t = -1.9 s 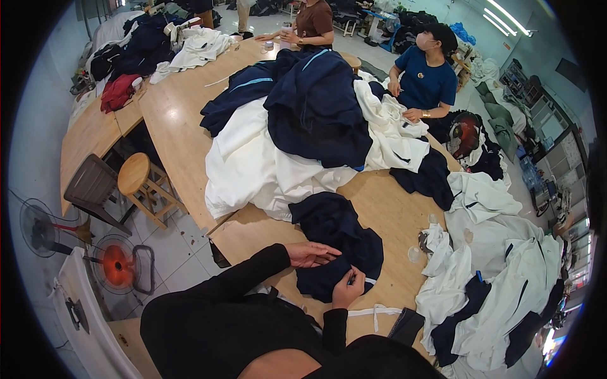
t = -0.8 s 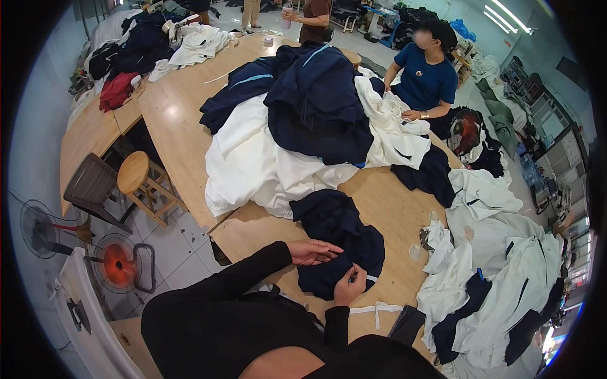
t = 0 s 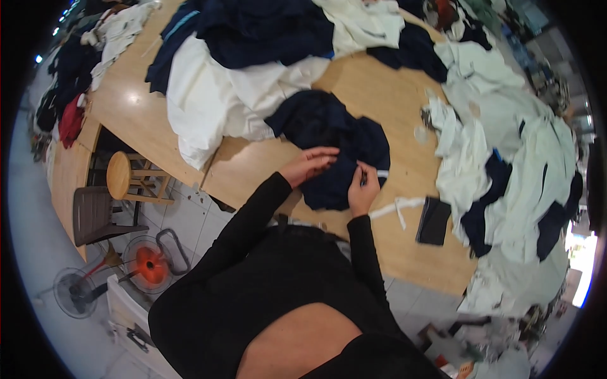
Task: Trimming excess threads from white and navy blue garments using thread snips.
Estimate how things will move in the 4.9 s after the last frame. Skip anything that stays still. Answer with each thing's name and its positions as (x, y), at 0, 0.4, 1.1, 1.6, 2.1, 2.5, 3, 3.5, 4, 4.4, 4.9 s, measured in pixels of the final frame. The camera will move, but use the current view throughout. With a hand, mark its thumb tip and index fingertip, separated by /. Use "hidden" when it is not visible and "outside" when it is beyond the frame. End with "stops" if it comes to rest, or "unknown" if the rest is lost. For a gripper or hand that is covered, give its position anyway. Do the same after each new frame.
navy garment with white stripe: (334, 144) (336, 148) (341, 152) (341, 154) (340, 154) stops
blue-handled thread snips: (363, 178) (392, 211) (386, 214) (391, 217) (380, 211) (376, 216) (380, 212) (359, 200) (364, 199) (364, 196) (365, 189)
left hand: (328, 161)/(338, 153) (340, 177)/(343, 170) (342, 191)/(350, 154) (344, 196)/(350, 159) (347, 195)/(348, 170) (346, 192)/(347, 169) (343, 186)/(341, 180) (342, 193)/(339, 188) stops
right hand: (360, 169)/(361, 163) (389, 197)/(386, 194) (370, 191)/(376, 179) (373, 196)/(381, 185) (370, 192)/(374, 192) (365, 198)/(370, 196) (366, 202)/(377, 194) (353, 199)/(366, 191) (357, 199)/(369, 190) (357, 194)/(369, 185) (357, 190)/(370, 180)

